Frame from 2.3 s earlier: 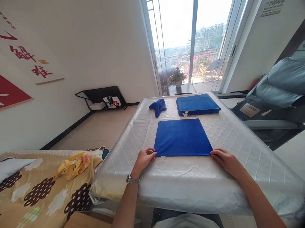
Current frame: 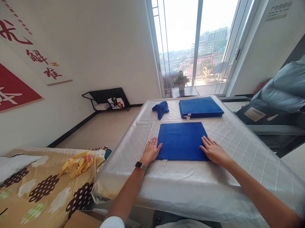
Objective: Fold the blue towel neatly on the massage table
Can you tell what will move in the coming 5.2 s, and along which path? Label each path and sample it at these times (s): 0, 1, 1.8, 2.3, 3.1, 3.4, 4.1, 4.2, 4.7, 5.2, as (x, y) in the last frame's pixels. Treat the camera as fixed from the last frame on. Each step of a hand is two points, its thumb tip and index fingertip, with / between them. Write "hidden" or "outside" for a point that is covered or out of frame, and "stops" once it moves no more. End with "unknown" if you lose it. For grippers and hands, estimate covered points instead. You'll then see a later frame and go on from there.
left hand: (161, 145)/(158, 138) (198, 134)/(194, 129) (170, 133)/(164, 128) (170, 133)/(165, 128) (202, 127)/(199, 124) (182, 127)/(179, 123) (166, 126)/(164, 123) (165, 126)/(163, 123) (161, 126)/(162, 123) (162, 124)/(162, 125)
right hand: (200, 145)/(201, 137) (197, 134)/(198, 129) (195, 128)/(196, 125) unknown

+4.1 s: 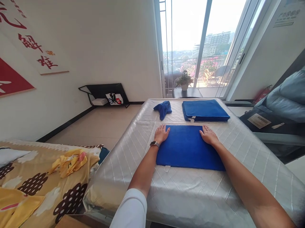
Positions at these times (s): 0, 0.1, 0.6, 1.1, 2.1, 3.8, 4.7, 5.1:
flat blue towel with white tag: (187, 146) (187, 146) (188, 146) (188, 146) (188, 146) (197, 126) (188, 145) (188, 145)
left hand: (170, 128)/(166, 125) (168, 128)/(166, 125) (163, 127)/(165, 124) (164, 126)/(164, 126) (166, 127)/(165, 125) (156, 104)/(154, 101) (168, 124)/(166, 124) (167, 123)/(165, 124)
right hand: (200, 131)/(203, 126) (200, 131)/(203, 126) (206, 127)/(204, 125) (206, 125)/(206, 126) (202, 124)/(205, 124) (243, 101)/(247, 97) (206, 125)/(205, 124) (207, 125)/(206, 124)

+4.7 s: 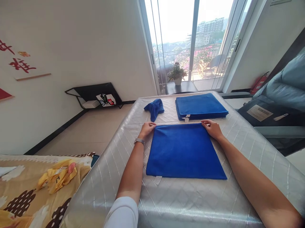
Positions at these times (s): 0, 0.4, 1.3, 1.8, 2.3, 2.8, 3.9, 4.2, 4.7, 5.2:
left hand: (159, 126)/(158, 126) (158, 126)/(157, 126) (156, 126)/(157, 125) (155, 126)/(157, 126) (155, 126)/(157, 126) (200, 135)/(199, 128) (163, 130)/(159, 125) (164, 130)/(159, 125) (197, 131)/(193, 124) (186, 140)/(179, 132)
right hand: (202, 124)/(201, 123) (203, 124)/(202, 122) (203, 124)/(200, 123) (203, 123)/(199, 121) (193, 129)/(194, 123) (194, 130)/(195, 123) (195, 129)/(196, 122) (196, 133)/(197, 126) (196, 138)/(196, 129) (195, 136)/(196, 128)

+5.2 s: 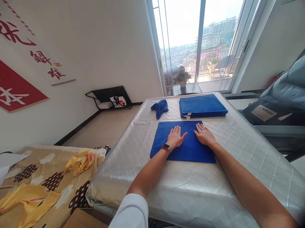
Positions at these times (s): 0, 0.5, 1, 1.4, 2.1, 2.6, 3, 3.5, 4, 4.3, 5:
left hand: (186, 134)/(180, 128) (164, 135)/(159, 130) (165, 134)/(159, 127) (202, 152)/(199, 141) (164, 154)/(160, 144) (160, 154)/(160, 148) (177, 164)/(177, 163) (205, 158)/(202, 145) (167, 159)/(161, 146) (164, 157)/(162, 147) (164, 157)/(161, 147)
right hand: (195, 131)/(197, 125) (197, 131)/(198, 125) (197, 146)/(201, 138) (198, 146)/(199, 138) (201, 147)/(202, 140) (206, 165)/(202, 157) (208, 165)/(204, 158) (209, 167)/(206, 157) (209, 167)/(207, 157) (207, 171)/(209, 159) (196, 144)/(200, 136)

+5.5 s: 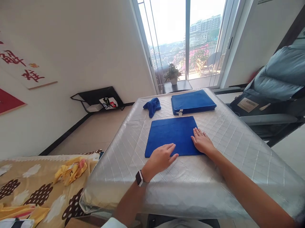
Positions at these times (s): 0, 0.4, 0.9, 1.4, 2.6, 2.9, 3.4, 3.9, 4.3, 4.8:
left hand: (178, 154)/(177, 145) (199, 139)/(196, 131) (161, 136)/(156, 130) (157, 135)/(154, 132) (197, 125)/(194, 120) (192, 125)/(188, 119) (161, 127)/(157, 123) (162, 127)/(157, 123) (162, 127)/(157, 123) (161, 126)/(156, 121)
right hand: (192, 137)/(193, 130) (194, 139)/(193, 130) (193, 137)/(194, 130) (193, 133)/(195, 127) (190, 130)/(190, 122) (189, 129)/(191, 122) (189, 128)/(191, 122) (189, 128)/(192, 121) (188, 123)/(191, 117) (188, 122)/(191, 117)

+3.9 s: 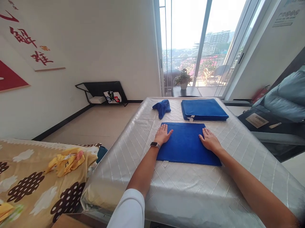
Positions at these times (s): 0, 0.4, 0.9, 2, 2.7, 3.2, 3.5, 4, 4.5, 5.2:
left hand: (172, 130)/(167, 125) (172, 130)/(166, 125) (172, 129)/(167, 123) (178, 126)/(173, 123) (173, 126)/(168, 122) (172, 126)/(167, 122) (180, 127)/(177, 123) (204, 129)/(200, 125) (173, 128)/(168, 124) (172, 128)/(166, 124)

